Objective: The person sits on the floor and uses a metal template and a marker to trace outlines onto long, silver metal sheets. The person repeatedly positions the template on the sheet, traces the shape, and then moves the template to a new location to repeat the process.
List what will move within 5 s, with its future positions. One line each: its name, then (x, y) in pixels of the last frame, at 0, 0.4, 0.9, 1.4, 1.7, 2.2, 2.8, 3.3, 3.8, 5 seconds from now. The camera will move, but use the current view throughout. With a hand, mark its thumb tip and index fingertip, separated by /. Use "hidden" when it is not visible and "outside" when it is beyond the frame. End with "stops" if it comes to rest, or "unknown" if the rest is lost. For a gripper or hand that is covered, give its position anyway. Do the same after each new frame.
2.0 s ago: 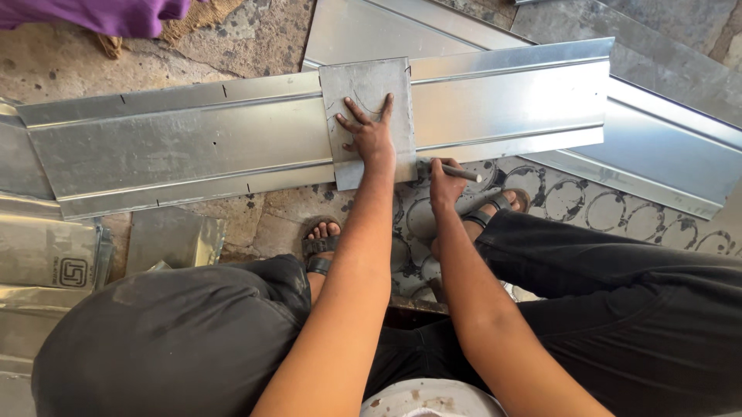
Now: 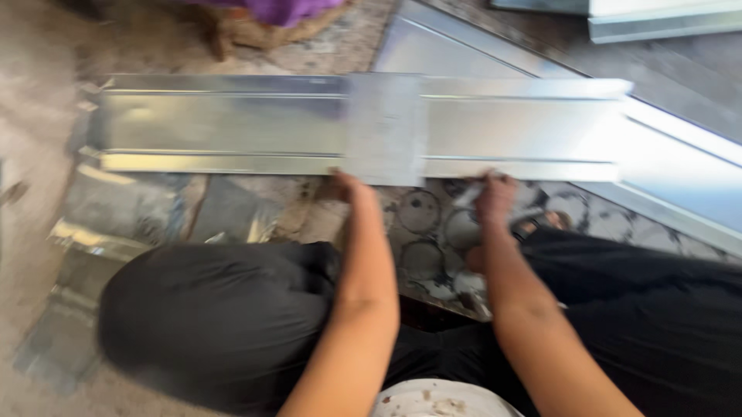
small rectangular metal template: (385, 129) (357, 115) (429, 138) (456, 144) (456, 142) (457, 140) (455, 140) (457, 141) (441, 135) (438, 138)
grey marker pen: (485, 178) (476, 194) (479, 197) (481, 201) (479, 198) (478, 197) (476, 198) (478, 198) (539, 160) (535, 123)
left hand: (346, 161)/(341, 176) (361, 123)/(312, 109) (427, 158)/(389, 123) (421, 164)/(425, 121) (421, 157)/(425, 116) (422, 158)/(426, 113) (420, 156)/(426, 113) (430, 158)/(428, 113) (446, 159)/(414, 110) (444, 158)/(412, 112)
right hand: (489, 181)/(489, 170) (467, 186)/(480, 176) (456, 210)/(478, 169) (465, 213)/(478, 176) (461, 205)/(477, 172) (462, 205)/(476, 171) (458, 205)/(474, 171) (461, 207)/(476, 172) (532, 142)/(519, 138) (521, 114)/(516, 117)

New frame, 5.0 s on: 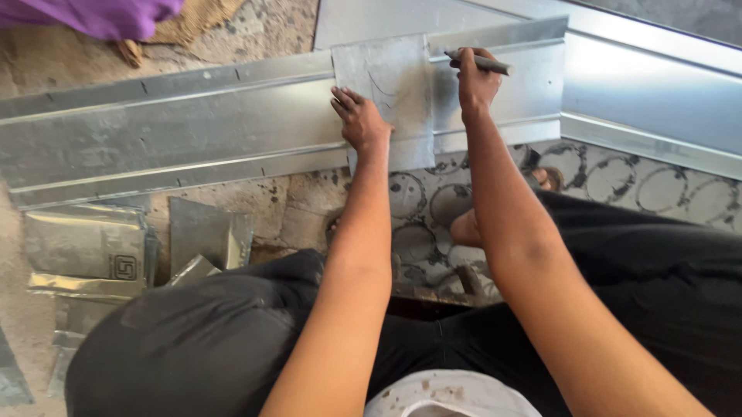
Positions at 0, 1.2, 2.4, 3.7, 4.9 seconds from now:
small rectangular metal template: (384, 104) (390, 104) (370, 85) (465, 62) (435, 85)
grey marker pen: (480, 63) (474, 156) (546, 85) (479, 129) (475, 149)
long ribbed silver metal sheet: (285, 116) (285, 116) (257, 108) (219, 121) (219, 121)
left hand: (392, 128)/(342, 88) (397, 132)/(344, 88) (327, 148)/(320, 161) (393, 104)/(367, 62) (397, 120)/(383, 71)
right hand: (462, 56)/(458, 60) (453, 148)/(454, 149) (536, 78)/(557, 70) (452, 150)/(478, 118) (475, 157)/(478, 122)

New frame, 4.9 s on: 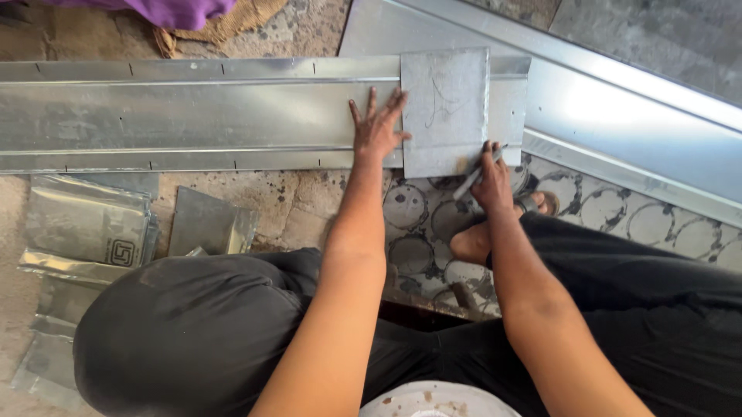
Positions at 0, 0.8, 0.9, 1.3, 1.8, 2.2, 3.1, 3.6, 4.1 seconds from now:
left hand: (409, 138)/(403, 92) (414, 142)/(417, 93) stops
right hand: (477, 180)/(483, 149) (472, 174)/(479, 162) stops

